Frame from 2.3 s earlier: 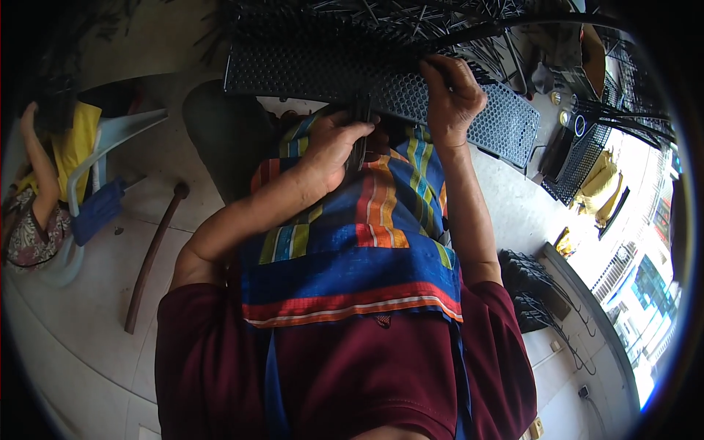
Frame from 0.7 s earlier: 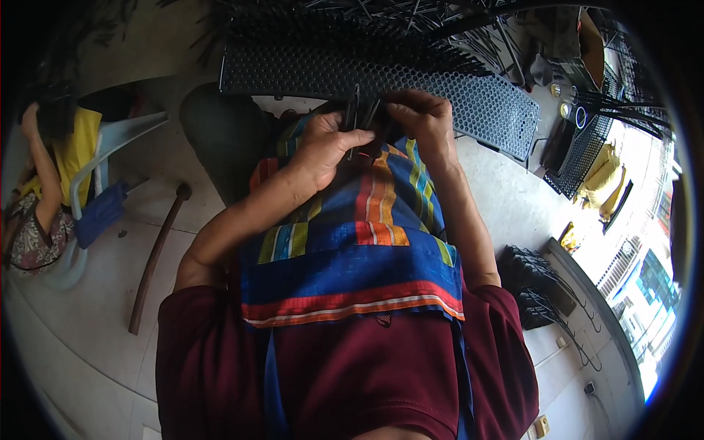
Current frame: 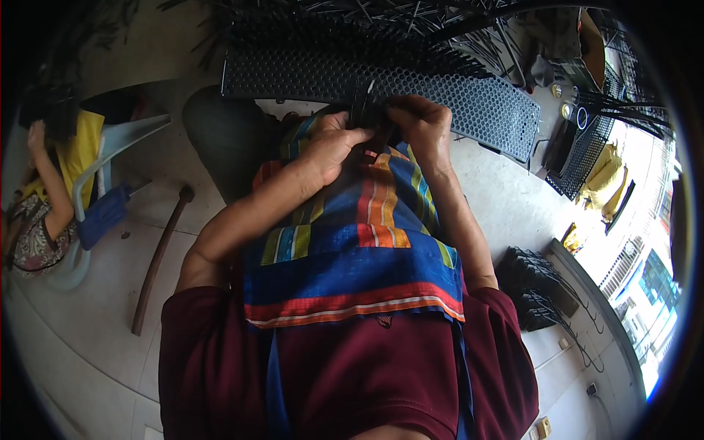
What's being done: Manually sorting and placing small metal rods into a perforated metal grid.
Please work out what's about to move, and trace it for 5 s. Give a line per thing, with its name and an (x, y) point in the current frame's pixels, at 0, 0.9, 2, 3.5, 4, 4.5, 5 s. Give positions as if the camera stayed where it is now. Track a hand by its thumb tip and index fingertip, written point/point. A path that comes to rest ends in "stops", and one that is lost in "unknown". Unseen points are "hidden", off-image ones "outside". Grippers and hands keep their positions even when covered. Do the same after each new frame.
bundle of thin black metal rods: (362, 112) (371, 116) (372, 113) (372, 139) (377, 135) (376, 123) (377, 124)
right hand: (392, 112)/(391, 102) (441, 74)/(443, 68) (417, 80)/(420, 70) (444, 83)/(449, 79) (429, 79)/(434, 75) (419, 75)/(425, 68) (412, 89)/(420, 89)

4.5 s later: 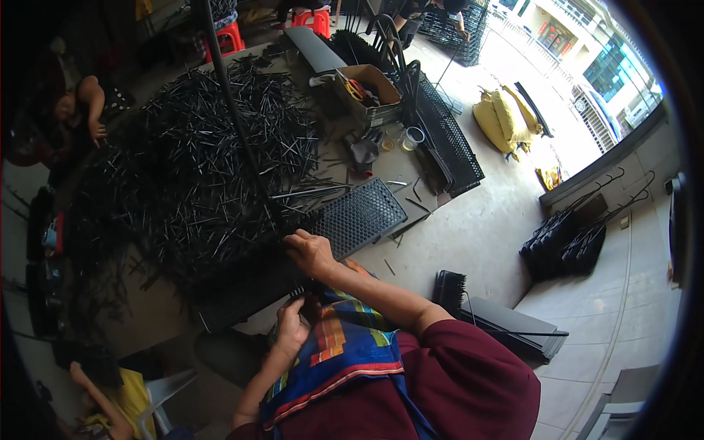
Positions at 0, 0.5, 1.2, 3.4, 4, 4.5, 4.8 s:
bundle of thin black metal rods: (300, 295) (301, 295) (303, 299) (306, 274) (309, 280) (316, 286) (322, 288)
left hand: (302, 299)/(307, 294) (304, 298)/(310, 293) (307, 300)/(313, 296) (311, 279)/(316, 276) (312, 281)/(319, 278) (317, 279)/(328, 277) (321, 279)/(331, 276)
right hand: (290, 251)/(290, 244) (299, 260)/(302, 256) (302, 260)/(302, 257) (311, 266)/(313, 269) (320, 247)/(319, 247) (321, 221)/(318, 217) (318, 220)/(317, 217)

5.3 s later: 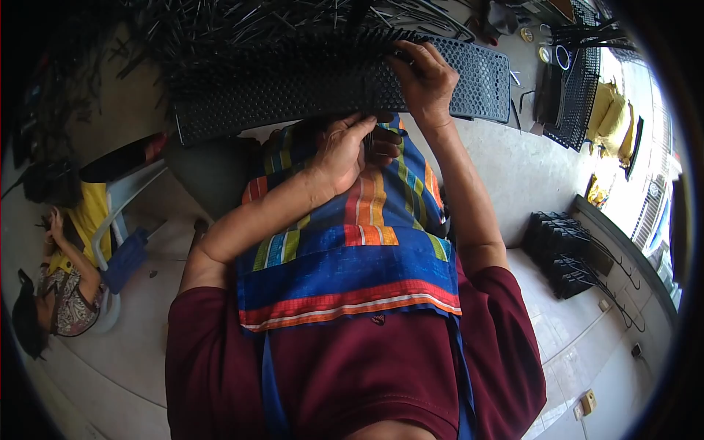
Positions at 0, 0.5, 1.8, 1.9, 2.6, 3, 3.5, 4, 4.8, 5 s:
bundle of thin black metal rods: (366, 130) (367, 120) (384, 118) (395, 120) (420, 83) (424, 49) (402, 45) hidden hidden hidden
left hand: (372, 117)/(390, 119) (360, 114)/(374, 115) (382, 117)/(395, 119) (391, 121)/(405, 126) (386, 107)/(395, 106) (376, 102)/(388, 98) (378, 101)/(385, 96) (386, 112)/(392, 106) (154, 65)/(138, 55) (174, 41)/(149, 17)
right hand: (396, 58)/(397, 47) (385, 60)/(391, 47) (386, 99)/(384, 92) (394, 104)/(391, 101) (447, 70)/(447, 66) (431, 49)/(436, 44) (407, 46)/(412, 38) (405, 50)/(410, 47) (413, 50)/(417, 51) (419, 57)/(425, 54)

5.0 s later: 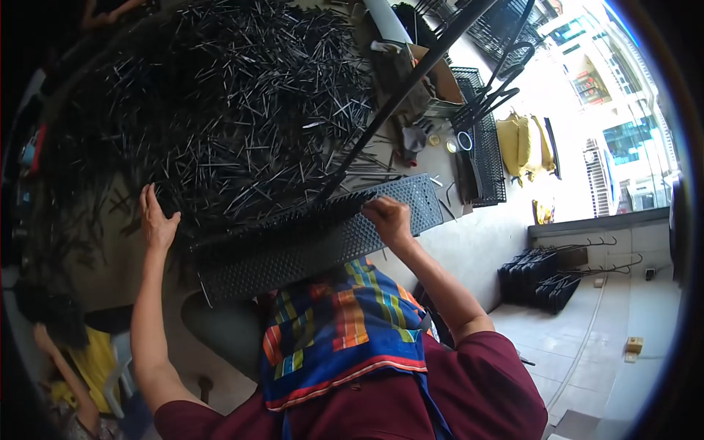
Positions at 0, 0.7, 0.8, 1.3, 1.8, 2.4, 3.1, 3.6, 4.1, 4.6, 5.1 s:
left hand: (174, 213)/(151, 183) (209, 182)/(191, 146) (218, 164)/(198, 136) (206, 206)/(194, 159) (217, 231)/(214, 186) (227, 228)/(236, 186) (244, 193)/(248, 149) (240, 194)/(245, 145) (235, 194)/(247, 152) (243, 181)/(242, 146) (266, 101)/(252, 88)
right hand: (368, 209)/(371, 205) (371, 222)/(383, 200) (373, 225)/(388, 201) (373, 221)/(379, 208) (372, 220)/(378, 209) (366, 220)/(371, 208) (366, 226)/(371, 212) (447, 165)/(457, 149) (468, 98)/(479, 101) (463, 127)/(483, 125) (281, 133)/(282, 97)

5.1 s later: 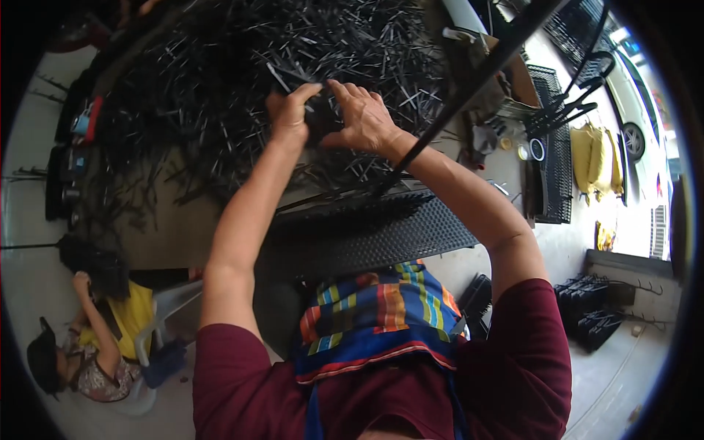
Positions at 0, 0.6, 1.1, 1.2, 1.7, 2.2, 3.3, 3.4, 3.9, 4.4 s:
thick bundle of thin black metal rods: (308, 97) (298, 91) (315, 92) (311, 86) (305, 99) (316, 109) (275, 79) (308, 84) (297, 121) (208, 188)
left hand: (318, 87)/(303, 72) (291, 69)/(274, 65) (303, 64)/(286, 65) (298, 56)/(289, 66) (308, 77)/(299, 79) (306, 86)/(304, 91) (301, 77)/(280, 61) (333, 85)/(312, 68) (291, 94)/(293, 94) (213, 171)/(210, 173)
right hand: (333, 122)/(334, 83) (350, 71)/(336, 91) (326, 83)/(326, 99) (323, 82)/(324, 94) (313, 85)/(315, 104) (323, 84)/(316, 100) (335, 76)/(310, 102) (339, 71)/(310, 78) (340, 76)/(332, 93) (441, 122)/(436, 119)

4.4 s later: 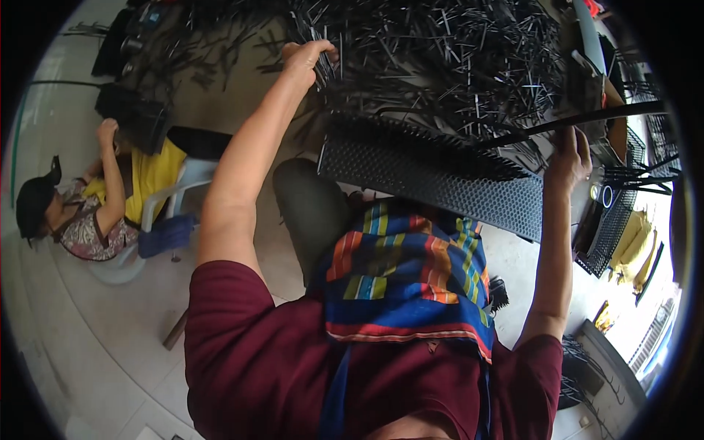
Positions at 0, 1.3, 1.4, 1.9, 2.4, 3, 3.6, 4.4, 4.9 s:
thick bundle of thin black metal rods: (319, 60) (424, 246) (415, 225) (414, 223) (398, 219) (401, 214) (403, 216) stops
left hand: (334, 47)/(329, 48) (430, 271)/(444, 248) (425, 242)/(432, 228) (421, 242)/(430, 223) (412, 235)/(417, 221) (416, 226)/(421, 217) (415, 229)/(417, 213) (417, 236)/(422, 218) (416, 234)/(422, 216)
right hand: (570, 127)/(565, 122) (485, 183)/(454, 175) (473, 192)/(464, 190) (437, 218)/(438, 225) (445, 217)/(444, 220) (458, 175)/(459, 167) (457, 175)/(457, 168) (438, 168)/(439, 159) (445, 168)/(448, 161)

